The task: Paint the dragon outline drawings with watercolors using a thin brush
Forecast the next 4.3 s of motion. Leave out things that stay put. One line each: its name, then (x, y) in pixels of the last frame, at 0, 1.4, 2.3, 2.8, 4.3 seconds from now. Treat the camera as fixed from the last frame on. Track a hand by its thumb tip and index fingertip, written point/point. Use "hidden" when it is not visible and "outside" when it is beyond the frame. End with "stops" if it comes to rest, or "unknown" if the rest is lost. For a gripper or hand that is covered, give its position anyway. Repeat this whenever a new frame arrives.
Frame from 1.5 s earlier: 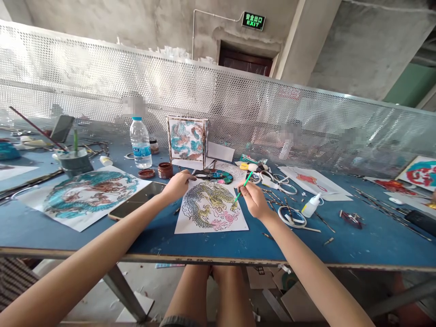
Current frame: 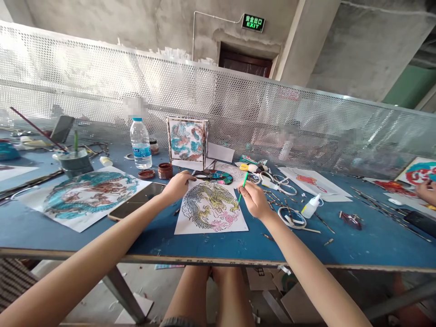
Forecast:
right hand: (240, 189)/(239, 195) (244, 183)/(241, 188) (248, 182)/(244, 189) (243, 184)/(241, 192) (242, 185)/(241, 193)

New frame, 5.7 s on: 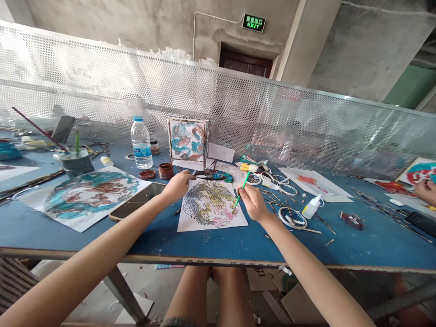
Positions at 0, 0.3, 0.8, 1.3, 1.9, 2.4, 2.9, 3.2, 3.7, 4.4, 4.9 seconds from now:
thin green paintbrush: (242, 190) (244, 191) (242, 192) (242, 192) (241, 194) (241, 193) (239, 195) (239, 196) (241, 193) (250, 178) (257, 177)
left hand: (187, 181)/(197, 181) (186, 181)/(197, 180) (186, 181)/(197, 180) (186, 182)/(196, 180) (186, 181)/(196, 180) (186, 182)/(196, 181) (186, 182)/(196, 181) (186, 182)/(197, 181) (186, 183)/(197, 181) (185, 183)/(197, 180) (196, 178)/(204, 174)
right hand: (241, 189)/(239, 197) (242, 188)/(240, 196) (241, 189)/(240, 198) (241, 189)/(240, 197) (240, 189)/(238, 197) (240, 189)/(237, 197) (239, 191)/(236, 200) (238, 191)/(236, 200) (240, 189)/(237, 197) (251, 179)/(246, 177) (253, 177)/(246, 172)

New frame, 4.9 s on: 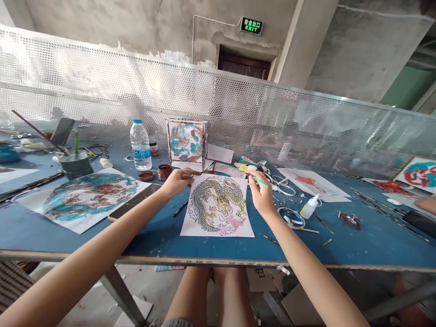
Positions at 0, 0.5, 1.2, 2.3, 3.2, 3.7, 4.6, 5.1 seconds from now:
thin green paintbrush: (255, 178) (255, 178) (247, 182) (264, 178) (271, 172) (261, 175) (223, 174) (223, 173)
yellow and pink dragon drawing: (217, 205) (219, 206) (217, 210) (228, 185) (223, 215) (223, 222) stops
left hand: (195, 180)/(203, 175) (196, 180)/(202, 174) (199, 182)/(204, 172) (200, 187)/(205, 183) (201, 191)/(203, 189) (197, 193)/(199, 177) (188, 182)/(192, 173) (190, 184)/(194, 174)
right hand: (251, 178)/(245, 173) (251, 178)/(244, 174) (242, 186)/(240, 184) (258, 178)/(259, 176) (269, 170)/(268, 170) (258, 173)/(254, 169) (222, 176)/(218, 178) (226, 169)/(224, 173)

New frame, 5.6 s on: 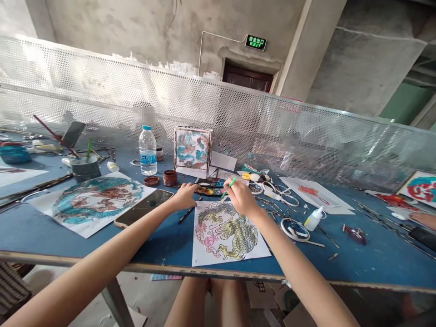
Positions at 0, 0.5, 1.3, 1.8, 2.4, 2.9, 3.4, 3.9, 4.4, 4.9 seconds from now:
thin green paintbrush: (228, 190) (221, 196) stops
right hand: (227, 186)/(226, 191) (219, 193)/(218, 197) (220, 193)/(218, 197) (220, 193)/(218, 197) (223, 191)/(222, 197) stops

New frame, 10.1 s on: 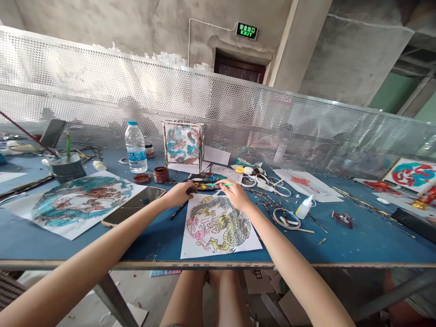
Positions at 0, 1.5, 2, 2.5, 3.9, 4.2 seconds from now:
thin green paintbrush: (221, 185) (233, 183) (235, 184) (231, 185) (236, 185) (236, 185)
right hand: (221, 184)/(215, 185) (236, 176)/(234, 183) stops

